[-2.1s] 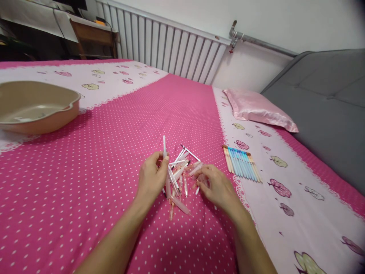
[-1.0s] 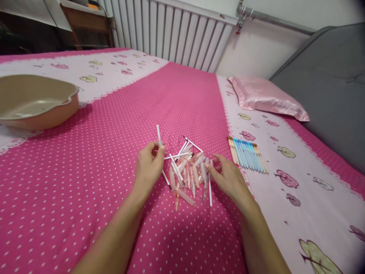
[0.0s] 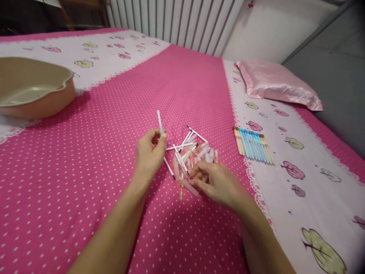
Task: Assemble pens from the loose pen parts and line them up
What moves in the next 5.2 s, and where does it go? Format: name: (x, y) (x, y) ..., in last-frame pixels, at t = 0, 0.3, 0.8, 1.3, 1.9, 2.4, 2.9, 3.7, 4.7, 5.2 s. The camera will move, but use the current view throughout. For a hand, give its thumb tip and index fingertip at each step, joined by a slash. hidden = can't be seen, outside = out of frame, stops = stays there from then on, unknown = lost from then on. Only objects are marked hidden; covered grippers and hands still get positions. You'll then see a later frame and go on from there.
translucent pen barrel with white refill: (161, 124) (162, 124) (162, 123) (164, 124) (166, 124) (169, 124) (187, 132) (215, 157) (213, 159) (212, 160)
pink patterned pen barrel: hidden hidden hidden (197, 173) (227, 151) (233, 153) (235, 140) (255, 133) (236, 139) (235, 139)
left hand: (167, 134)/(168, 134) (167, 134)/(168, 133) (169, 134)/(170, 135) (171, 134)/(172, 135) (172, 135)/(173, 135) (176, 135)/(176, 136) (191, 143)/(192, 145) (213, 167)/(213, 175) (213, 167)/(216, 171) (214, 168)/(216, 172)
right hand: (192, 181)/(192, 182) (193, 191)/(196, 190) (197, 179)/(203, 180) (197, 180)/(197, 169) (239, 152)/(238, 151) (233, 155)/(232, 155) (225, 147)/(225, 144) (236, 141)/(234, 131) (224, 148)/(219, 139) (221, 150)/(217, 140)

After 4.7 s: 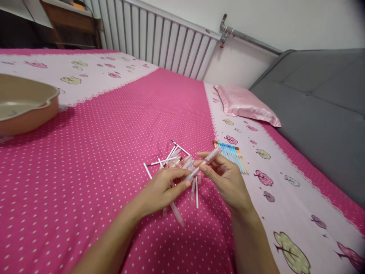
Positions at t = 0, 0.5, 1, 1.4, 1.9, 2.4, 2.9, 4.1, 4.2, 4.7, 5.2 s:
pink patterned pen barrel: (210, 157) (209, 157) (208, 157) (209, 159) (204, 156) (207, 159) (202, 156) (200, 156) stops
left hand: (193, 182)/(197, 185) (193, 182)/(197, 186) (194, 185)/(195, 188) (197, 188)/(193, 191) (194, 185)/(194, 192) (195, 187)/(196, 191) (194, 185)/(195, 193) stops
right hand: (200, 164)/(197, 156) (199, 166)/(196, 157) (197, 167)/(196, 161) (193, 170)/(198, 167) (198, 169)/(194, 150) (191, 175)/(192, 160) (196, 171)/(193, 152) (197, 170)/(192, 150) (194, 173)/(193, 154) (192, 175)/(190, 155) (193, 175)/(188, 152)

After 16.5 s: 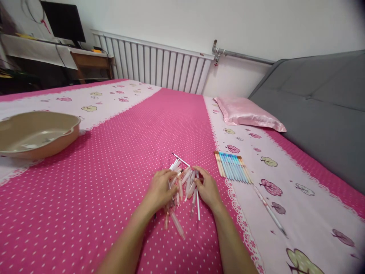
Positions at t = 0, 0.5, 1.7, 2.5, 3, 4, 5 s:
frosted pen barrel: hidden hidden hidden (191, 174) (192, 175) (183, 172) (167, 168)
left hand: (175, 186)/(178, 174) (178, 188)/(181, 173) (174, 183)/(174, 174) (174, 183)/(175, 171) (173, 181)/(174, 172) (180, 174)/(180, 156) (164, 170)/(167, 169)
right hand: (197, 179)/(191, 166) (190, 177)/(191, 164) (192, 179)/(192, 164) (195, 180)/(192, 174) (199, 173)/(196, 171) (187, 176)/(187, 172) (185, 168)/(181, 166)

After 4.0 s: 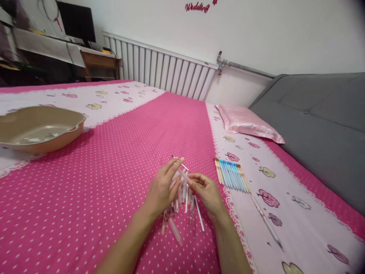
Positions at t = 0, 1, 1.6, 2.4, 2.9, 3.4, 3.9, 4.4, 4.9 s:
white pen refill with dark tip: (182, 164) (182, 164) (192, 164) (184, 168) (184, 170) (115, 151) (15, 226) (28, 229) (30, 223)
frosted pen barrel: (185, 177) (168, 171) (166, 172) (165, 170) (176, 176) (120, 167) (16, 246) (23, 249) (27, 242)
left hand: (181, 179)/(183, 160) (166, 173)/(168, 173) (164, 173)/(167, 171) (162, 172)/(167, 169) (177, 177)/(182, 176) (125, 168)/(127, 164) (9, 261)/(22, 240) (15, 268)/(32, 241) (22, 262)/(34, 237)
right hand: (189, 181)/(188, 177) (185, 173)/(182, 170) (202, 167)/(202, 166) (199, 166)/(196, 167) (189, 168)/(188, 156) (225, 249)/(232, 222) outside outside outside

